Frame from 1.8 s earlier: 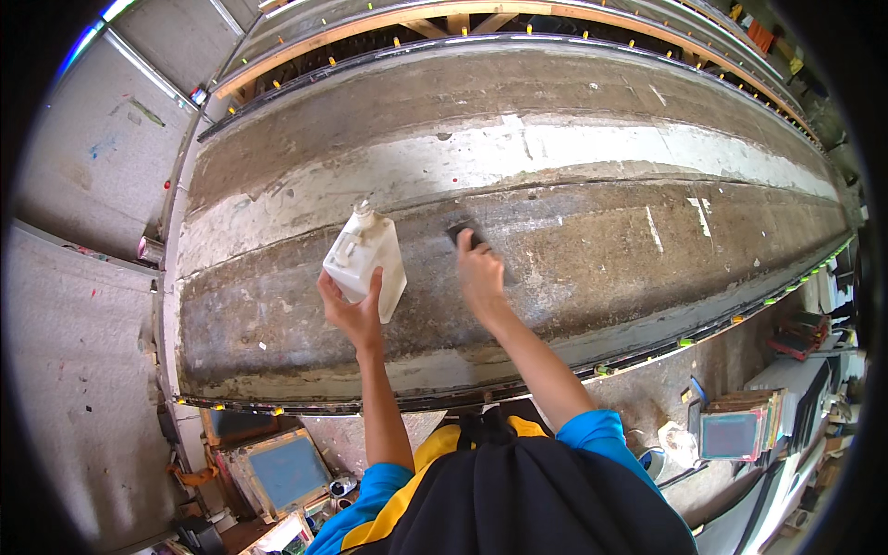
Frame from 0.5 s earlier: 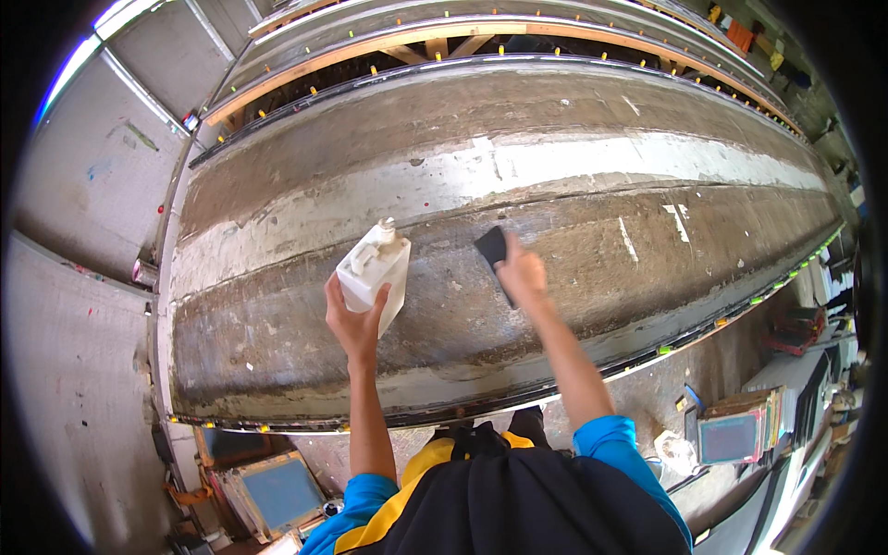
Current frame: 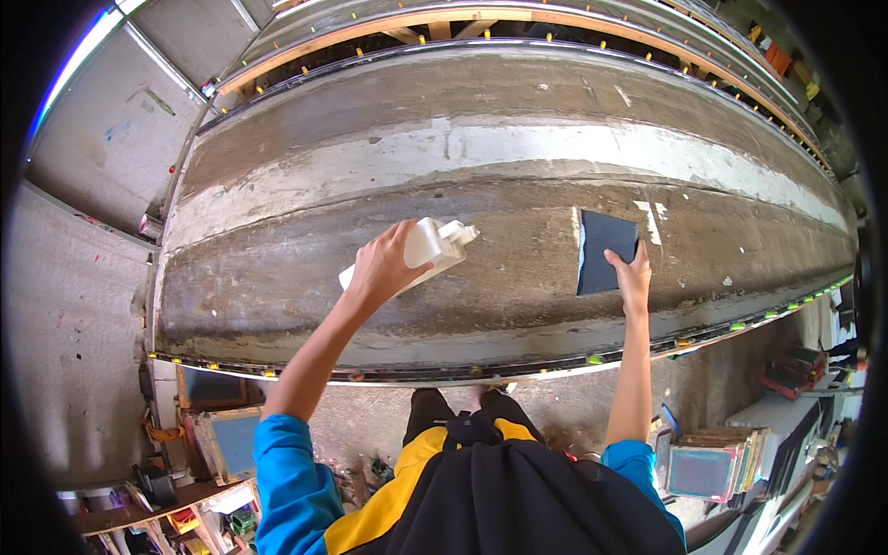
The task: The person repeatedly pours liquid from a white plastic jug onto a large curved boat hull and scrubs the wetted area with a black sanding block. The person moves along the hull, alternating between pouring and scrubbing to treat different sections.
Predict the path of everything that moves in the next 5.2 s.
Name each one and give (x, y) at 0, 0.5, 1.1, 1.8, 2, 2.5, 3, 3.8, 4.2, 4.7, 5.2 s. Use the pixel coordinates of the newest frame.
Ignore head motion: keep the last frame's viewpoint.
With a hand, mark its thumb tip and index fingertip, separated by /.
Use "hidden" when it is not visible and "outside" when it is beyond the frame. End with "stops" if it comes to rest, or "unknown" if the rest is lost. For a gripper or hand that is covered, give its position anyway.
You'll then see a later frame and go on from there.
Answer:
white plastic jug: (419, 253) (457, 224) (458, 207) (371, 201) (337, 202) (339, 232) (351, 237) (369, 224) (381, 222) (408, 201) (401, 193)
flat black rectangular scraper: (606, 251) (615, 263) (617, 259) (482, 217) (442, 217) (543, 208) (515, 214) (510, 209) (588, 209) (621, 205) (638, 198)
left hand: (429, 264)/(412, 223) (483, 233)/(478, 200) (485, 211)/(483, 180) (378, 203)/(345, 183) (349, 208)/(316, 191) (348, 239)/(314, 225) (359, 244)/(324, 231) (376, 233)/(342, 218) (387, 232)/(353, 214) (412, 212)/(376, 193) (402, 205)/(366, 188)
right hand: (607, 251)/(625, 240) (618, 262)/(636, 252) (618, 259)/(638, 249) (488, 231)/(492, 213) (455, 229)/(458, 214) (542, 203)/(557, 188) (521, 208)/(541, 192) (516, 217)/(521, 211) (592, 204)/(610, 186) (619, 207)/(623, 208) (626, 202)/(632, 199)

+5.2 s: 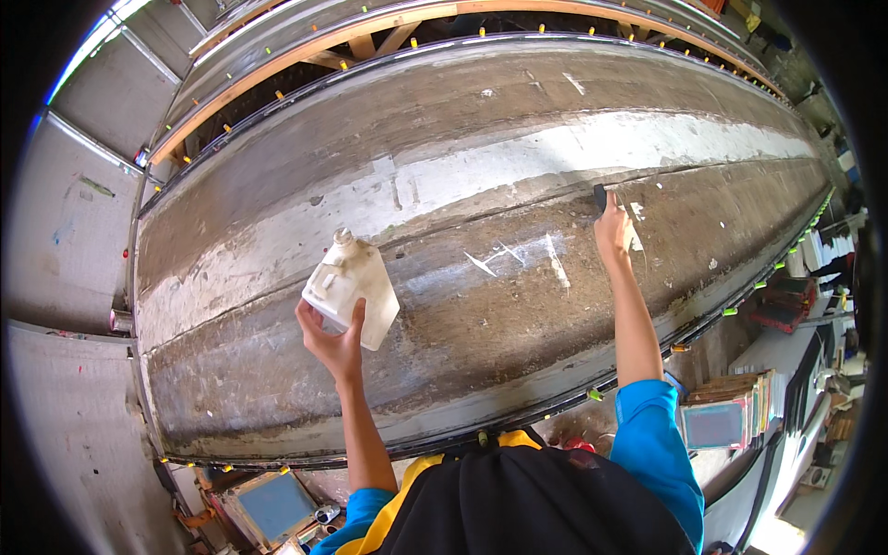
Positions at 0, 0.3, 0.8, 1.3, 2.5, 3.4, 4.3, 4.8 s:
white plastic jug: (352, 287) (349, 288) (351, 297) (339, 321) (365, 305) (332, 329) (313, 347) (309, 370)
flat black rectangular scraper: (602, 203) (508, 233) (490, 243) (515, 237) (528, 249) (460, 263) (416, 291) (482, 281)
left hand: (357, 301)/(314, 292) (362, 297)/(320, 287) (363, 307)/(320, 297) (353, 329)/(308, 323) (376, 315)/(332, 305) (345, 339)/(303, 331) (325, 358)/(285, 351) (320, 382)/(280, 379)
right hand: (590, 210)/(595, 204) (522, 241)/(521, 217) (509, 250)/(509, 232) (517, 232)/(527, 210) (534, 264)/(537, 261) (487, 283)/(473, 272) (447, 307)/(420, 294) (490, 298)/(489, 280)

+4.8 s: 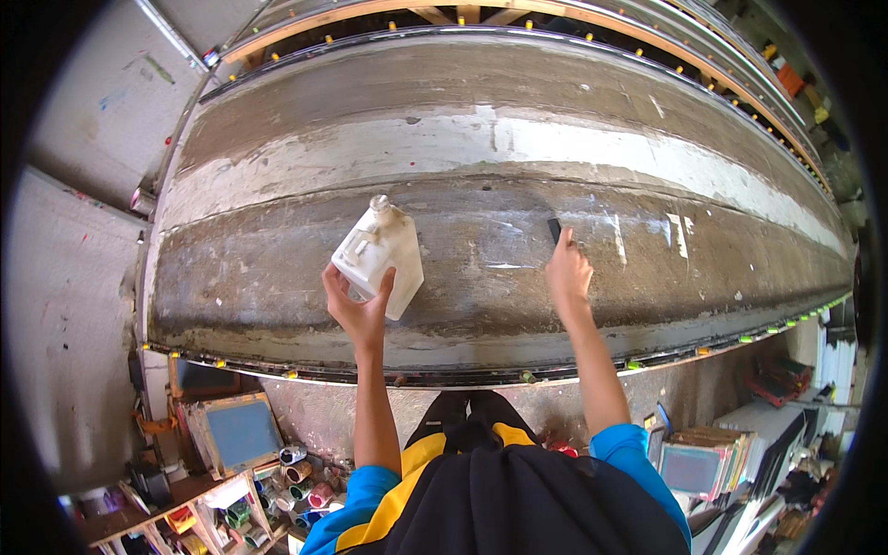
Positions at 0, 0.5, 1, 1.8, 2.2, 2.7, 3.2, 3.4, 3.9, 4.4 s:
white plastic jug: (380, 255) (325, 273) (311, 250) (334, 247) (393, 242) (461, 247) (463, 235) (462, 231) (422, 221) (489, 211)
flat black rectangular scraper: (556, 234) (451, 254) (572, 252) (594, 258) (522, 234) (668, 234) (598, 226) (626, 240) (576, 237) (589, 241)
left hand: (388, 270)/(343, 257) (334, 286)/(292, 277) (318, 265)/(281, 248) (339, 263)/(303, 242) (400, 257)/(358, 236) (469, 264)/(425, 245) (475, 248)/(431, 228) (473, 243)/(428, 222) (435, 236)/(391, 216) (493, 229)/(452, 201)
right hand: (558, 253)/(563, 236) (449, 266)/(449, 244) (569, 242)/(592, 227) (591, 250)/(619, 232) (539, 251)/(551, 229) (670, 237)/(684, 218) (607, 239)/(619, 221) (636, 235)/(657, 221) (587, 229)/(606, 216) (598, 239)/(616, 222)

